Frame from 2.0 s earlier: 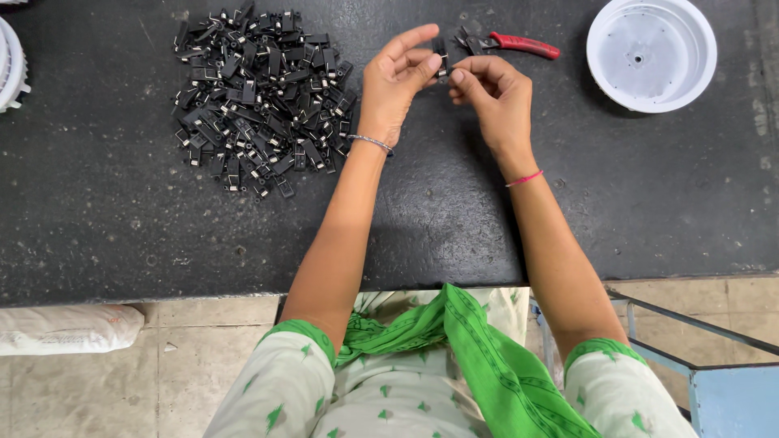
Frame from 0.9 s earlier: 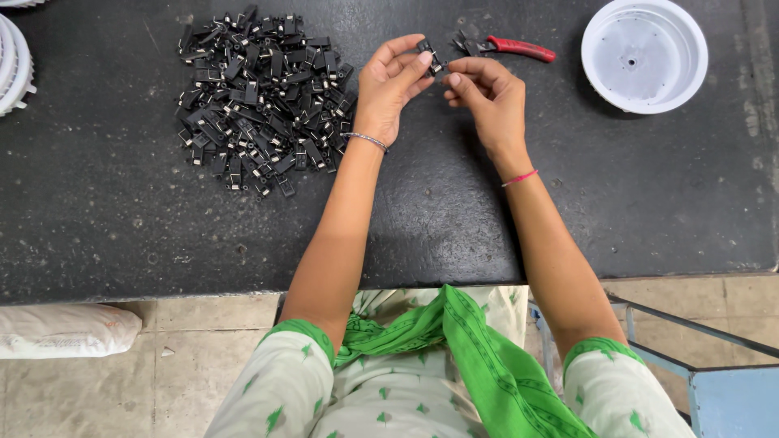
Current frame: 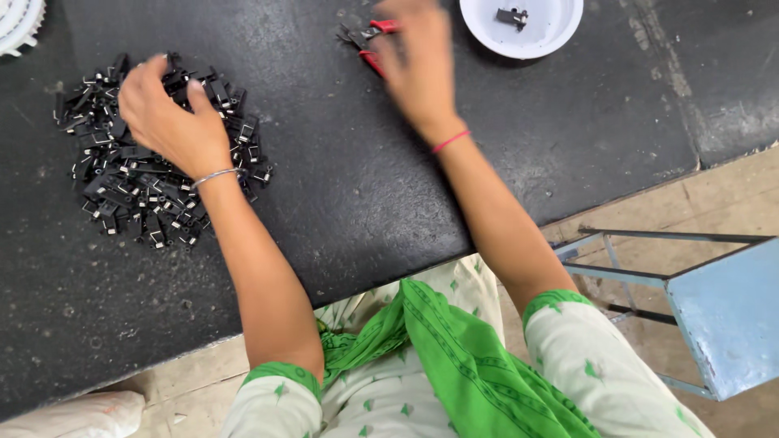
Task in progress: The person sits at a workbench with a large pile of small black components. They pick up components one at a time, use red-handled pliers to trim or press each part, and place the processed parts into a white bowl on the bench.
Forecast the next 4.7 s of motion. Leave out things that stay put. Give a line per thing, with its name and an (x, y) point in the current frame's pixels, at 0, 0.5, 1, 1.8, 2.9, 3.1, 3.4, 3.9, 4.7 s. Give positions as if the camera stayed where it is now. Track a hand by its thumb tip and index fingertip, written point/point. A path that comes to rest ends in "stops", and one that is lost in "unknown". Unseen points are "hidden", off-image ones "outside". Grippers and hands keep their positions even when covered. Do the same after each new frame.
small black component: (512, 17) (512, 17) outside hidden hidden hidden hidden hidden hidden
small black component: hidden (177, 96) (300, 49) (293, 48) (304, 60) (310, 65) (315, 63) (328, 71) (336, 74)
left hand: (197, 92)/(165, 67) (192, 81)/(180, 83) (294, 42)/(288, 29) (289, 41)/(290, 27) (287, 50)/(292, 30) (295, 56)/(299, 35) (310, 60)/(309, 39) (321, 60)/(325, 46) (338, 57)/(337, 49)
right hand: (382, 44)/(393, 12) (398, 36)/(405, 16) outside outside (367, 58)/(364, 54) (371, 53)/(368, 47) (355, 68)/(351, 57) (340, 77)/(333, 63) (350, 57)/(347, 53)

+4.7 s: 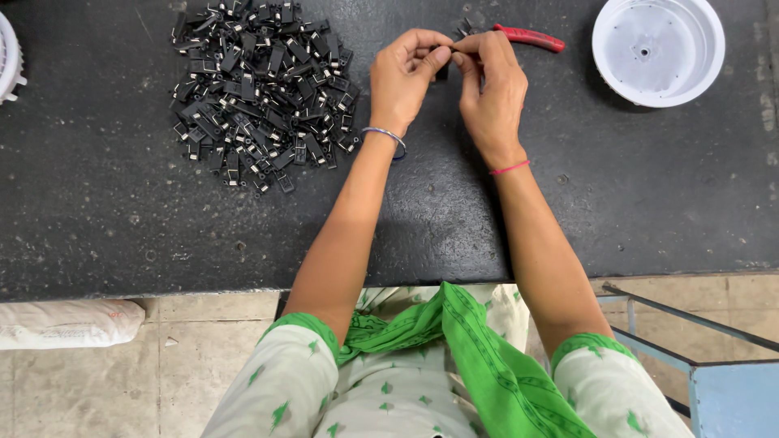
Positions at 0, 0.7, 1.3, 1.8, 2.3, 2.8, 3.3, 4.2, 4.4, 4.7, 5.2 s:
red-handled pliers: (500, 32) (500, 32) (490, 40) (510, 23) (452, 64) (452, 66) (451, 67) (465, 61) (489, 44) (479, 36) (479, 36)
small black component: (441, 66) (414, 62) (407, 59) (393, 60) (383, 53) (386, 54) (383, 53) (373, 56) (374, 52) (395, 59) (403, 62)
left hand: (447, 49)/(447, 41) (426, 42)/(428, 36) (434, 46)/(438, 35) (423, 47)/(426, 39) (414, 38)/(416, 30) (417, 42)/(420, 35) (416, 40)/(419, 34) (407, 43)/(409, 37) (404, 39)/(407, 32) (424, 51)/(426, 44) (430, 50)/(428, 41)
right hand: (463, 53)/(464, 49) (474, 50)/(465, 47) (479, 70)/(521, 21) (492, 39)/(514, 19) (438, 81)/(455, 42) (438, 84)/(454, 44) (434, 86)/(453, 46) (445, 66)/(465, 39) (465, 57)/(500, 23) (453, 53)/(465, 28) (483, 40)/(481, 38)

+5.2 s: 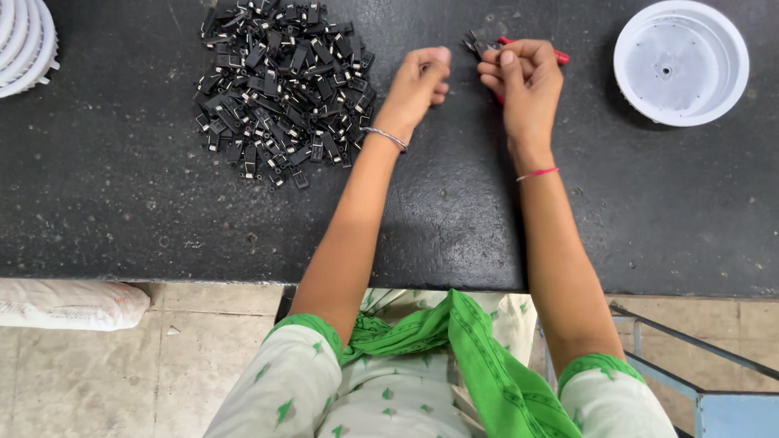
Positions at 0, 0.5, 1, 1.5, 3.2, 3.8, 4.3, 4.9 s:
small black component: (424, 69) (442, 67) (455, 77) (455, 80) hidden (669, 67) stops
small black component: hidden hidden hidden hidden hidden hidden (337, 31) (369, 19)
right hand: (504, 52)/(502, 50) (477, 67)/(476, 58) (470, 69)/(473, 63) (467, 76)/(471, 69) (668, 29)/(677, 26) (488, 69)/(501, 46) (482, 69)/(490, 55) (477, 70)/(480, 62)

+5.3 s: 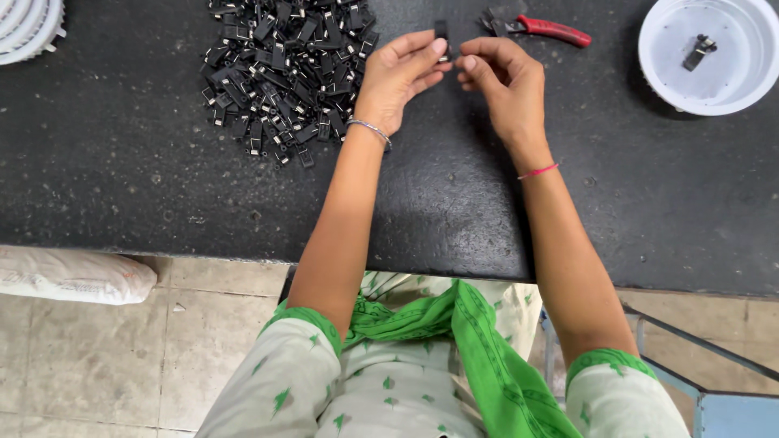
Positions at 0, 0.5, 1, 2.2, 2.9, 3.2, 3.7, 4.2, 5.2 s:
red-handled pliers: (521, 27) (521, 27) (521, 27) (477, 56) (472, 61) (471, 64) (469, 64) (489, 53) (505, 49)
small black component: (442, 40) (450, 52) (444, 72) (403, 49) (407, 47) (405, 48) (406, 50) (408, 50) (437, 56)
left hand: (435, 45)/(438, 37) (453, 50)/(453, 54) (455, 47)/(455, 42) (429, 30)/(437, 27) (434, 31)/(443, 32) (433, 32)/(442, 36) (433, 31)/(441, 34) (433, 33)/(443, 36) (431, 40)/(446, 27)
right hand: (468, 58)/(466, 49) (471, 64)/(472, 56) (509, 40)/(502, 34) (460, 71)/(484, 34) (456, 78)/(477, 37) (454, 81)/(475, 42) (457, 76)/(478, 41) (469, 67)/(504, 29) (475, 55)/(468, 43)

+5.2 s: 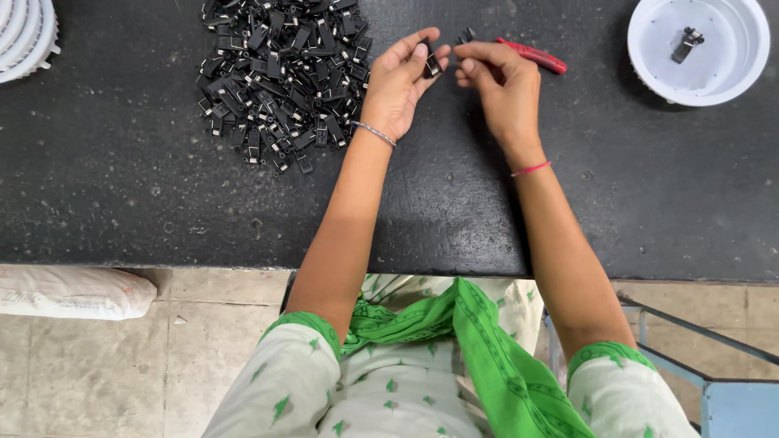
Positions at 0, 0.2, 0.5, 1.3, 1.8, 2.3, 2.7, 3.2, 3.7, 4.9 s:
red-handled pliers: (499, 45) (499, 45) (499, 45) (499, 45) (499, 45) (499, 45) (486, 54) (518, 33) (502, 48) (484, 53)
small black component: (430, 61) (430, 58) (435, 59) (450, 55) (548, 54) (659, 54) stops
small black component: hidden hidden hidden hidden hidden hidden hidden (417, 21) (449, 43) (401, 53)
left hand: (424, 45)/(437, 32) (424, 45)/(434, 31) (431, 47)/(439, 36) (441, 52)/(450, 45) (424, 29)/(408, 11) (370, 43)/(354, 34) (384, 30)/(367, 25) (417, 32)/(424, 18) (453, 56)/(454, 42) (435, 35)/(437, 24)
right hand: (467, 58)/(461, 47) (459, 67)/(452, 55) (458, 67)/(467, 52) (458, 68)/(493, 60) (575, 24)/(592, 21) (501, 72)/(533, 24) (486, 69)/(513, 34) (486, 41)/(494, 38) (469, 58)/(485, 39) (467, 58)/(492, 33)

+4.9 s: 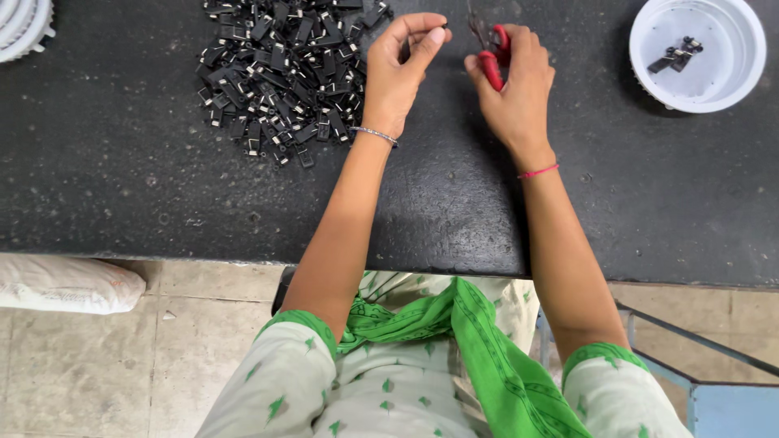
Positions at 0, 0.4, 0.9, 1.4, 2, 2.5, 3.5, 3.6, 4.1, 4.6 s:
red-handled pliers: (489, 54) (470, 64) (468, 66) (471, 66) (469, 68) (483, 60) (485, 72) stops
small black component: (405, 51) (400, 49) (399, 50) (399, 49) (396, 52) (391, 52) (423, 43) (425, 40) (433, 43) (443, 45)
left hand: (440, 34)/(442, 23) (436, 34)/(439, 24) (436, 39)/(439, 27) (440, 40)/(443, 28) (436, 42)/(437, 34) (428, 41)/(431, 35) (426, 46)/(439, 30) (428, 44)/(439, 25) (428, 42)/(428, 37) (441, 45)/(438, 32)
right hand: (470, 58)/(497, 35) (462, 80)/(479, 41) (460, 81)/(473, 47) (464, 77)/(475, 49) (462, 74)/(475, 55) (467, 70)/(491, 53) (475, 56)/(480, 50) (474, 57)/(479, 50) (464, 60)/(469, 53) (465, 61)/(467, 49)

